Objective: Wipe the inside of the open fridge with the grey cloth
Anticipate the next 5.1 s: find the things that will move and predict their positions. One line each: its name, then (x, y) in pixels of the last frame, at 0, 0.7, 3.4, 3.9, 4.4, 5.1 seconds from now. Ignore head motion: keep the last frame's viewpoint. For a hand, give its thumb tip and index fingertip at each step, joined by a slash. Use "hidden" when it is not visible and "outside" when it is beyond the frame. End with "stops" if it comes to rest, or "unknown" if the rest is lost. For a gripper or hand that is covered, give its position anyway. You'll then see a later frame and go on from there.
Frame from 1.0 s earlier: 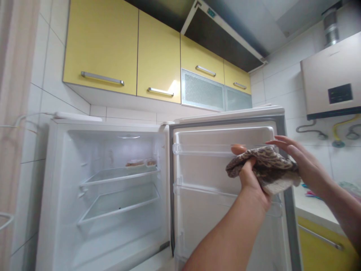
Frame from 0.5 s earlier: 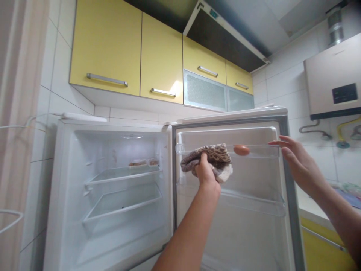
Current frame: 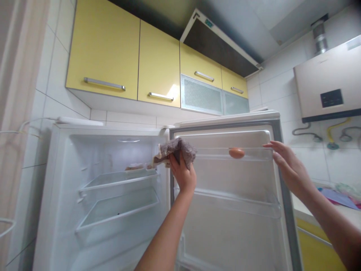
grey patterned cloth: (176, 153) (257, 156) hidden (175, 229) outside outside
left hand: (189, 161)/(182, 151) (254, 176)/(264, 153) (197, 163)/(198, 151) unknown
right hand: (273, 154)/(269, 143) (284, 151)/(272, 142) unknown

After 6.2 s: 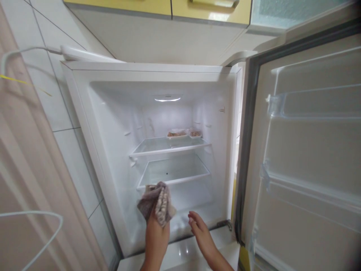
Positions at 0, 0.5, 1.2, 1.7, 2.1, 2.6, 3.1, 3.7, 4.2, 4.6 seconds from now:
grey patterned cloth: (156, 202) (174, 218) (156, 223) (165, 222) (203, 211) (195, 217) (162, 225) (157, 222) (189, 206) (198, 207)
left hand: (170, 218)/(166, 203) (169, 232)/(172, 219) (142, 250)/(147, 231) (146, 247)/(149, 230) (149, 252)/(152, 233) (151, 250)/(153, 233) (148, 241)/(153, 223) (147, 237)/(153, 221) (148, 233)/(153, 221) (155, 231)/(157, 223)
right hand: (191, 219)/(188, 214) (182, 219)/(180, 209) (138, 241)/(143, 219) (151, 224)/(156, 212) (192, 211)/(195, 202) (182, 232)/(184, 213) (151, 240)/(147, 224) (146, 237)/(144, 220) (185, 205)/(189, 197) (189, 214)/(196, 203)

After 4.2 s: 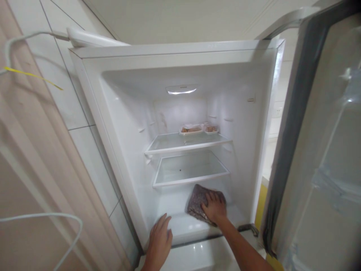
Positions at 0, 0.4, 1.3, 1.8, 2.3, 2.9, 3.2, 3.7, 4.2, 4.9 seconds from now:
grey patterned cloth: (206, 204) (216, 206) (208, 187) (214, 206) (216, 203) (207, 180) (185, 180) (177, 180) (206, 176) (219, 207)
left hand: (167, 230)/(171, 218) (173, 228)/(175, 220) (171, 218)/(174, 209) (171, 214)/(173, 207) (169, 214)/(173, 208) (168, 220)/(173, 211) (169, 222)/(174, 213) (168, 222)/(174, 214) (169, 220)/(174, 213) (168, 219)/(173, 212)
right hand: (202, 203)/(205, 195) (207, 212)/(214, 201) (200, 190)/(200, 181) (205, 210)/(206, 200) (206, 212)/(209, 201) (201, 182)/(204, 176) (179, 184)/(180, 178) (170, 184)/(172, 178) (201, 178)/(202, 174) (213, 212)/(213, 204)

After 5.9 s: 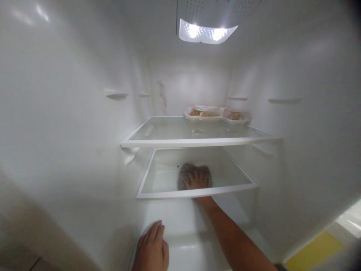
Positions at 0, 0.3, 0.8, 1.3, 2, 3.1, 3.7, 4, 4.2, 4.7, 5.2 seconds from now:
grey patterned cloth: (195, 179) (167, 182) (165, 218) (230, 214) (165, 214) (208, 177) (167, 187) (171, 212) (183, 216) (225, 207) (193, 193)
left hand: (160, 238)/(165, 225) (159, 240)/(164, 224) (164, 238)/(163, 218) (169, 238)/(168, 224) (169, 246)/(169, 225) (161, 243)/(168, 230) (159, 247)/(168, 235) (158, 247)/(168, 243) (157, 244)/(165, 245) (158, 242)/(165, 241) (157, 246)/(166, 232)
right hand: (186, 181)/(189, 174) (156, 194)/(157, 181) (154, 248)/(152, 219) (224, 220)/(222, 205) (150, 235)/(152, 212) (194, 178)/(197, 172) (155, 196)/(156, 186) (160, 225)/(160, 209) (174, 230)/(172, 214) (221, 207)/(220, 196) (185, 196)/(186, 190)

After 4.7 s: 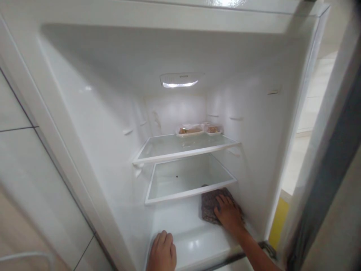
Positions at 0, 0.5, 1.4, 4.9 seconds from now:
grey patterned cloth: (221, 206) (192, 199) (173, 219) (157, 194)
left hand: (166, 241)/(172, 240) (166, 244)/(173, 232) (177, 241)/(179, 222) (163, 204)/(167, 196)
right hand: (217, 206)/(216, 197) (186, 201)/(187, 197) (215, 220)/(211, 207) (218, 223)/(212, 212)

